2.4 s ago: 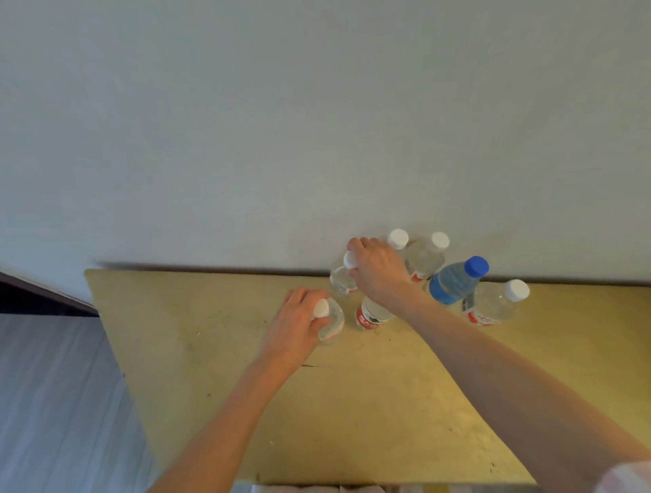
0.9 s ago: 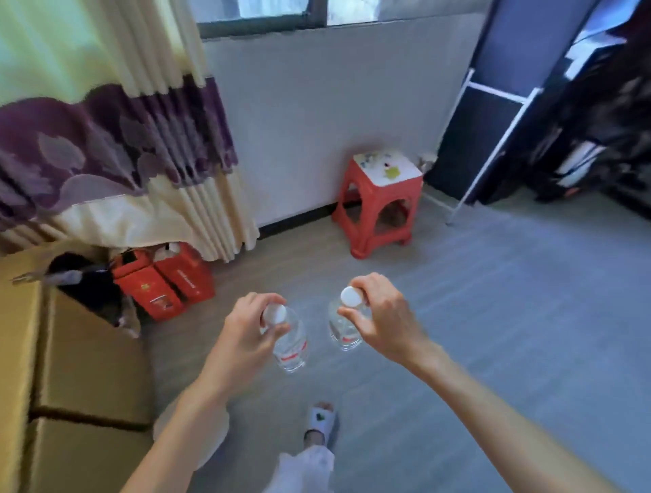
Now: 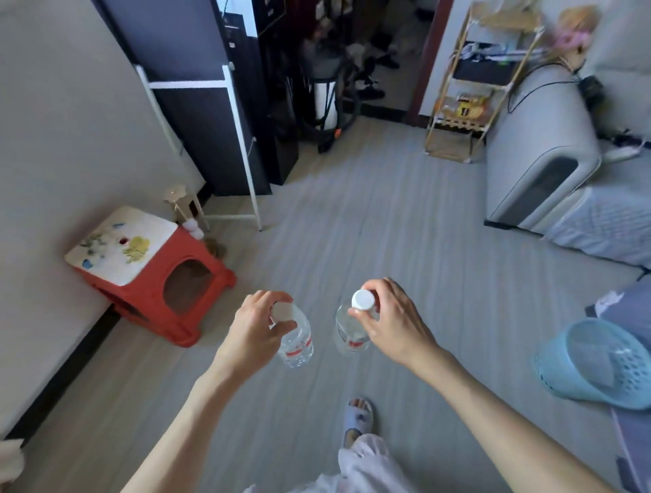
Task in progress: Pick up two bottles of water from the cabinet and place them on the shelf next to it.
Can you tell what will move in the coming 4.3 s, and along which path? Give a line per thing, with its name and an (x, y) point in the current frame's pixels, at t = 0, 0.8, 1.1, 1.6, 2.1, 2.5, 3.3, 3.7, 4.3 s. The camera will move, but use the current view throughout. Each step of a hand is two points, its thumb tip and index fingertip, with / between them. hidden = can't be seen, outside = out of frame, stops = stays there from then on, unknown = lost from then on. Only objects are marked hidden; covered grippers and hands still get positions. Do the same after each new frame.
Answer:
clear water bottle with white cap and red-white label: (293, 336) (373, 102) (389, 69) (433, 20) outside outside outside stops
clear water bottle with white cap and red-white label: (353, 325) (398, 128) (413, 95) (451, 42) (476, 7) outside outside stops
left hand: (291, 319)/(290, 295) (372, 95)/(374, 84) (389, 60)/(391, 53) (433, 13)/(432, 7) outside outside outside stops
right hand: (353, 307)/(364, 293) (406, 94)/(413, 89) (422, 56)/(428, 52) (460, 7)/(465, 3) outside outside outside outside outside

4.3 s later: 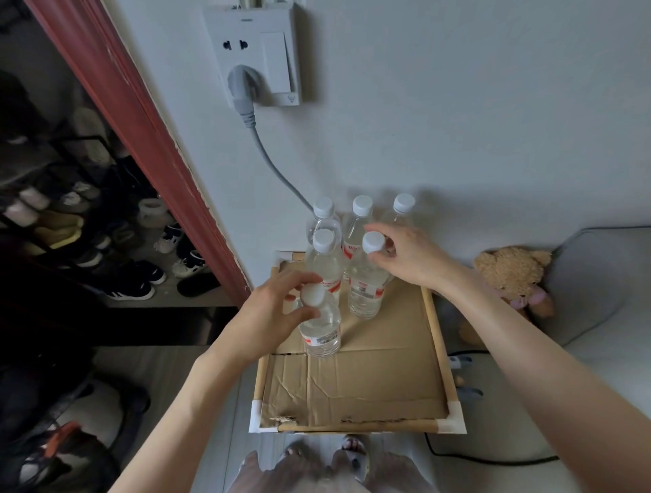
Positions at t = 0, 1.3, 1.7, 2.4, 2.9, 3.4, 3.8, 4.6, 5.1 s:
clear water bottle with white cap and red-white label: (319, 323) (386, 314) (406, 271) (407, 271) (404, 269) stops
left hand: (320, 309)/(326, 278) (349, 254)/(354, 229) (342, 270)/(361, 234) (338, 267)/(361, 232) (339, 268)/(296, 222) (359, 303)/(309, 280) (353, 296)/(308, 282) (361, 299)/(304, 281) (329, 299)/(308, 285)
right hand: (366, 251)/(365, 230) (390, 312)/(398, 285) (403, 267)/(413, 244) (407, 254)/(408, 230) (392, 273)/(413, 239) (387, 298)/(403, 275) stops

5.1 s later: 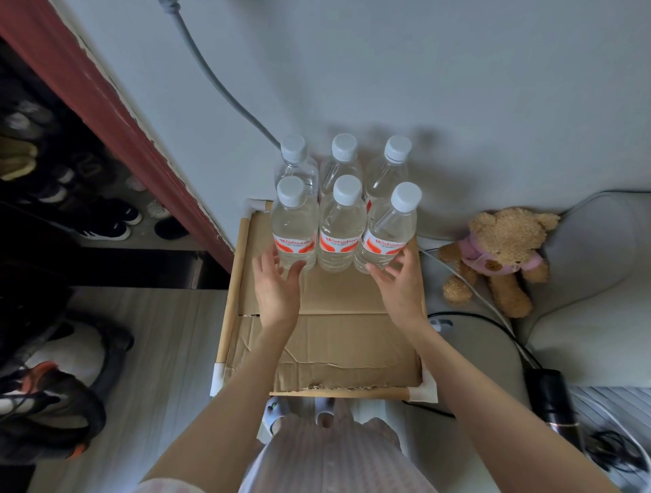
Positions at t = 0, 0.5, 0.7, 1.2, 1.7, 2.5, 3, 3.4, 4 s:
left hand: (302, 261)/(278, 243) (308, 259)/(282, 242) (312, 268)/(279, 240) (220, 413)/(184, 372) outside unknown
right hand: (364, 265)/(391, 240) (366, 266)/(390, 242) (365, 272)/(398, 246) (288, 373)/(287, 317) outside unknown

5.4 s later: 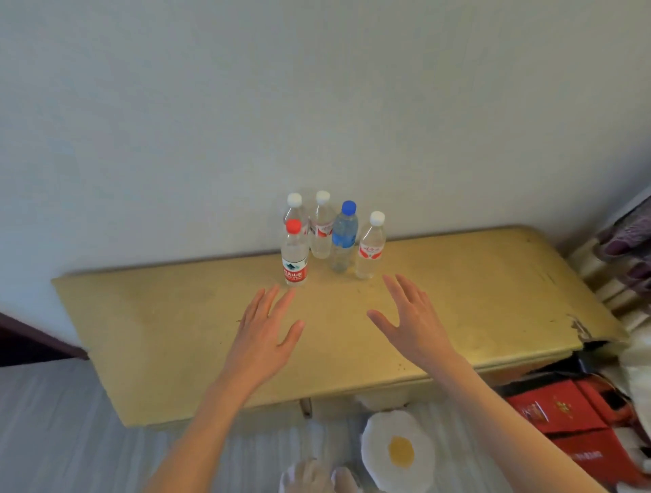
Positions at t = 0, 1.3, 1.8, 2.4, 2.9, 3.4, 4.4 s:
clear water bottle with white cap and red-white label: (321, 227) (324, 215) (364, 134) (524, 416) outside hidden hidden
clear water bottle with white cap and red-white label: (370, 248) (372, 248) (418, 206) outside hidden hidden hidden
left hand: (301, 322)/(290, 286) (323, 189)/(327, 177) (369, 96)/(379, 71) (592, 410)/(631, 395) unknown
right hand: (369, 310)/(386, 273) (377, 218)/(384, 211) (434, 165)/(447, 155) outside unknown

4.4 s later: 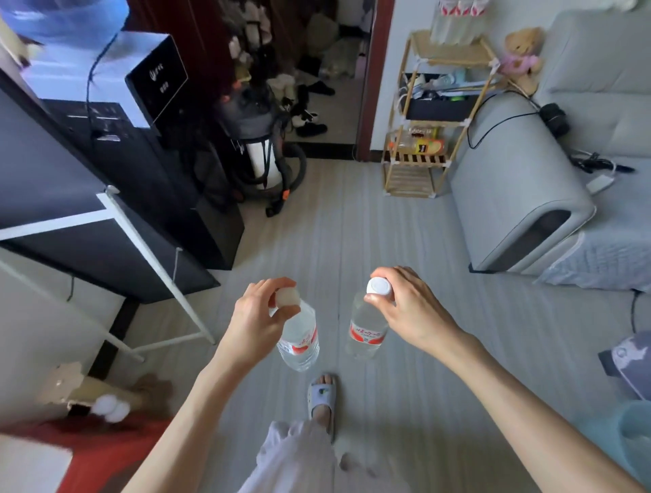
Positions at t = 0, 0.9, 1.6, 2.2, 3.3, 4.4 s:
clear water bottle with white cap and red-white label: (297, 332) (385, 72) outside outside outside (454, 2)
clear water bottle with white cap and red-white label: (368, 322) (420, 78) (460, 3) outside outside (469, 11)
left hand: (293, 303)/(296, 281) (383, 71)/(385, 61) outside outside outside (455, 12)/(442, 3)
right hand: (367, 292)/(372, 277) (420, 70)/(423, 67) outside outside outside (464, 20)/(467, 19)

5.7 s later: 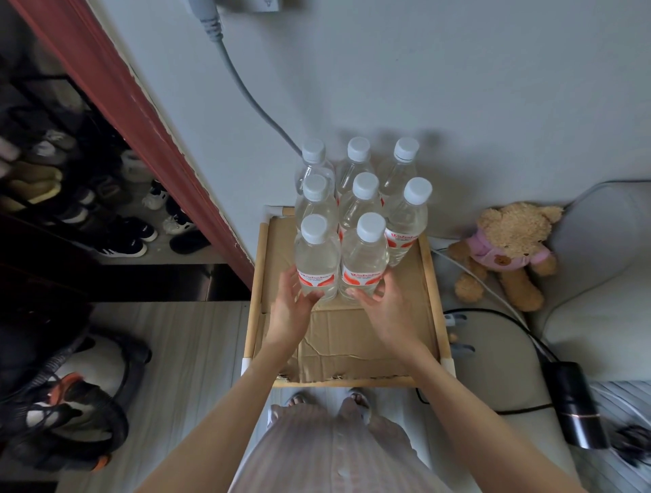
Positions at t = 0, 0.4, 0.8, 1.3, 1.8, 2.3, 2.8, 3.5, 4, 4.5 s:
left hand: (321, 288)/(305, 267) (322, 288)/(305, 264) (325, 289)/(305, 266) (325, 308)/(289, 267) outside/(181, 473) outside unknown
right hand: (346, 288)/(367, 260) (344, 290)/(367, 262) (350, 291)/(369, 266) (350, 314)/(381, 283) (253, 468)/(234, 392) outside unknown

